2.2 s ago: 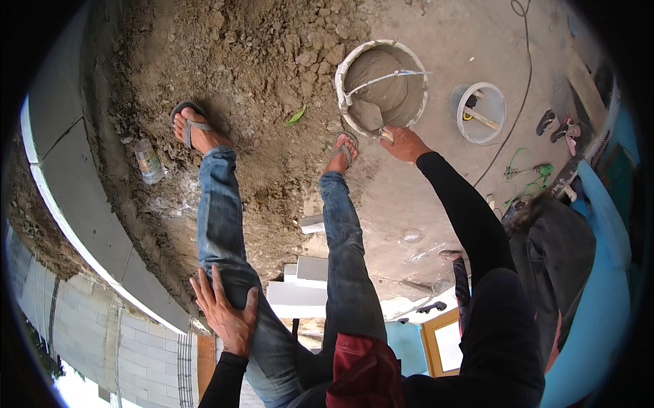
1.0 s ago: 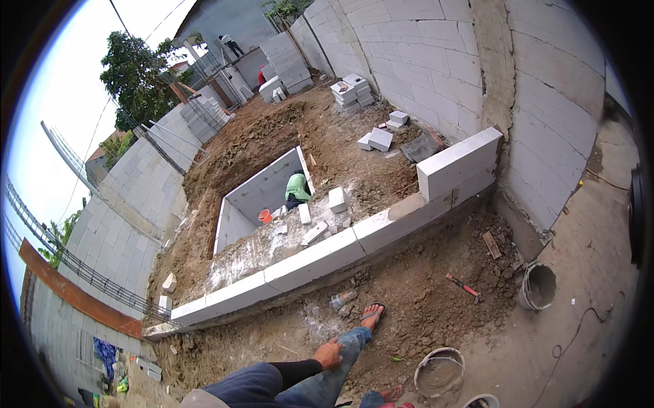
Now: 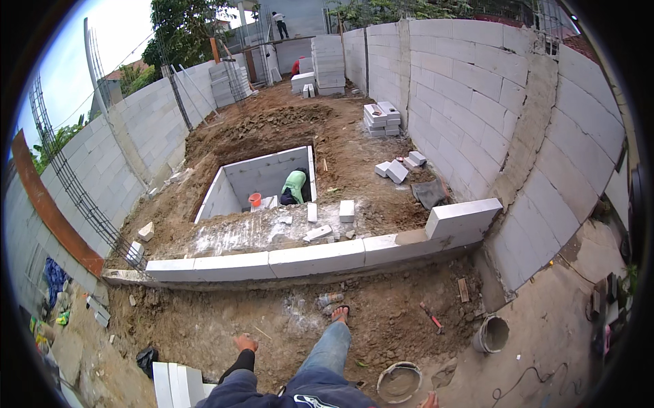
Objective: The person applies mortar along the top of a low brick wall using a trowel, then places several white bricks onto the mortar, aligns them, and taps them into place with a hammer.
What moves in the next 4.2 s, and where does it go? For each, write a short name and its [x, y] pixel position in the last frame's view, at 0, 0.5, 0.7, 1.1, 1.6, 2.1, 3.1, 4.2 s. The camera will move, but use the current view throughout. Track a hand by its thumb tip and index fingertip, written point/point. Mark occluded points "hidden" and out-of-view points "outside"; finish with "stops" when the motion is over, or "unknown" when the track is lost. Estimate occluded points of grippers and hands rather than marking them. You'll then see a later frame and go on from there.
pointed steel trowel with wooden handle: [440, 380] [441, 373] [445, 372] [437, 366] [436, 358] [430, 355] [426, 352] [409, 320]
left hand: [255, 342]/[250, 339] [190, 315]/[181, 312] [189, 317]/[180, 314] [228, 362]/[220, 359] [220, 360]/[213, 358] [217, 381]/[209, 378] [230, 362]/[223, 357] [352, 318]/[331, 308]
right hand: [424, 398]/[431, 393] [428, 394]/[433, 388] [430, 391]/[432, 386] [433, 378]/[426, 380] [432, 372]/[426, 373] [429, 367]/[423, 369] [423, 367]/[416, 369] [409, 333]/[404, 335]

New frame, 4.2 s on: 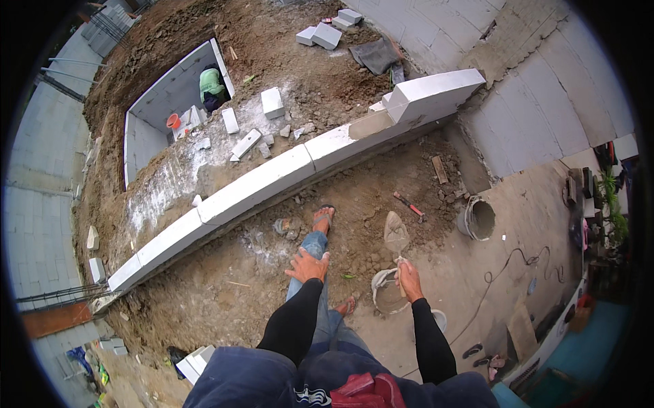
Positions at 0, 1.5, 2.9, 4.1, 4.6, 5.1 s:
pointed steel trowel with wooden handle: [398, 243] [367, 172] [333, 158] [377, 136] [307, 164] [310, 173]
left hand: [327, 255]/[299, 248] [312, 244]/[290, 241] [314, 248]/[293, 246] stops
right hand: [401, 262]/[395, 261] [368, 192]/[373, 184] [339, 163]/[341, 171] [376, 143]/[379, 149] [311, 173]/[316, 179] [318, 183]/[325, 186]

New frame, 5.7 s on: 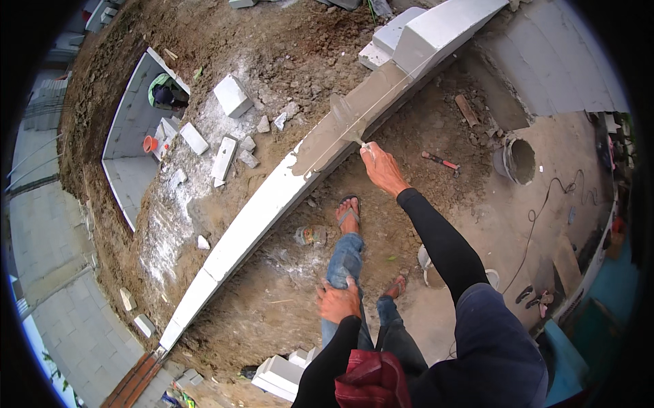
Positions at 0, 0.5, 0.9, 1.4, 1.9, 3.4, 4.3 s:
pointed steel trowel with wooden handle: [350, 129] [361, 172] [407, 93] [399, 99] [327, 156] [335, 13] [353, 79]
left hand: [352, 280]/[326, 283] [354, 280]/[328, 280] [352, 279]/[326, 280] [349, 273]/[323, 274] [354, 269]/[325, 267] [354, 259]/[325, 259] [351, 252]/[325, 257]
right hand: [368, 150]/[373, 150] [379, 192]/[387, 188] [409, 111]/[417, 111] [401, 120]/[409, 123] [334, 170]/[341, 175] [364, 13]/[372, 10] [365, 71]/[369, 66]

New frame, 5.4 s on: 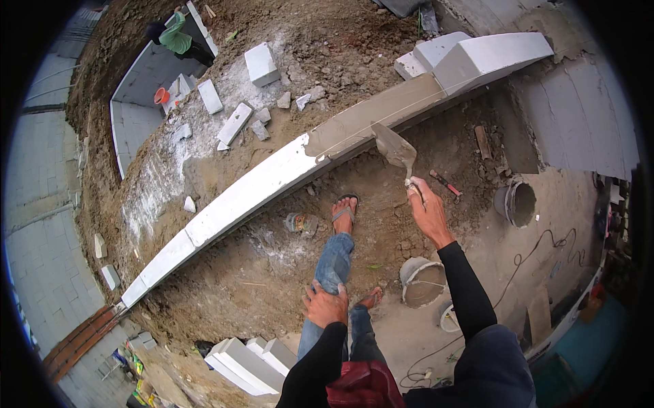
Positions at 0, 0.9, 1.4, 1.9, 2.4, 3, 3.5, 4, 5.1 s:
pointed steel trowel with wooden handle: [401, 156] [354, 143] [434, 109] [394, 110] [395, 230] [419, 316] [416, 290] [405, 294] [300, 195]
left hand: [339, 287]/[313, 282] [341, 284]/[314, 278] [339, 280]/[312, 276] [335, 280]/[308, 274] [345, 288]/[318, 281] [331, 331]/[314, 307] [317, 346]/[317, 325] [318, 346]/[318, 326] [311, 323]/[288, 315]
right hand: [405, 191]/[409, 178] [379, 165]/[386, 160] [436, 128]/[439, 134] [394, 125]/[395, 132] [396, 257]/[398, 255] [410, 327]/[414, 326] [416, 294]/[418, 296] [404, 307]/[406, 304] [330, 216]/[333, 202]

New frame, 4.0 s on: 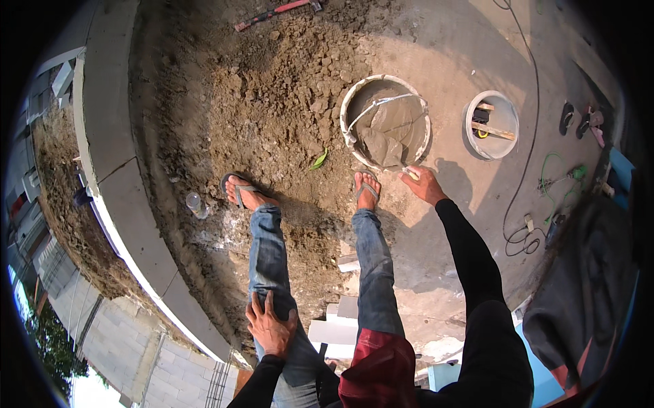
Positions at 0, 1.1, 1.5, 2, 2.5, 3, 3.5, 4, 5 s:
pointed steel trowel with wooden handle: [390, 155] [121, 217] [126, 203] [112, 199] [104, 153] [133, 229] [126, 217] [108, 175] [116, 186]
left hand: [292, 314]/[270, 293] [255, 295]/[244, 298] [230, 293]/[224, 294] stops
right hand: [401, 174]/[410, 166] [127, 212]/[125, 199] [127, 186]/[121, 183] [123, 210]/[126, 196] [109, 160]/[120, 145] [136, 234]/[152, 229] [133, 228]/[143, 217] [113, 176]/[122, 162] [124, 201]/[137, 189]

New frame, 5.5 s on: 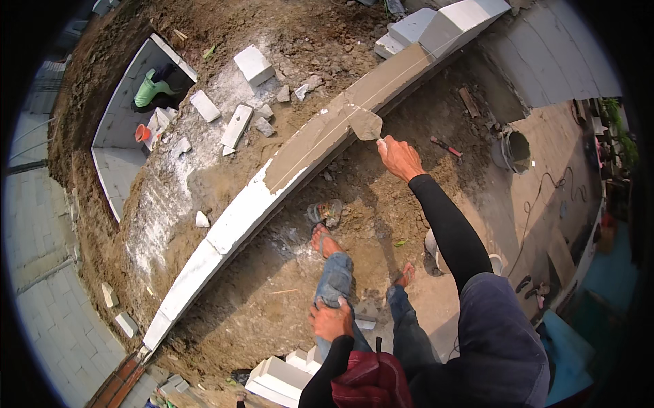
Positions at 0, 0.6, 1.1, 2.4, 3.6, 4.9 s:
pointed steel trowel with wooden handle: [367, 126] [303, 176] [287, 195] [276, 199] [444, 256] [469, 160]
left hand: [342, 301]/[319, 301] [343, 299]/[322, 300] [342, 298]/[320, 298] [337, 297]/[315, 296] [354, 326]/[330, 322] [414, 263]/[386, 252]
right hand: [380, 144]/[389, 148] [319, 176]/[327, 191] [307, 197]/[319, 197] [284, 217]/[293, 224] [449, 264]/[448, 261] [474, 185]/[477, 187]

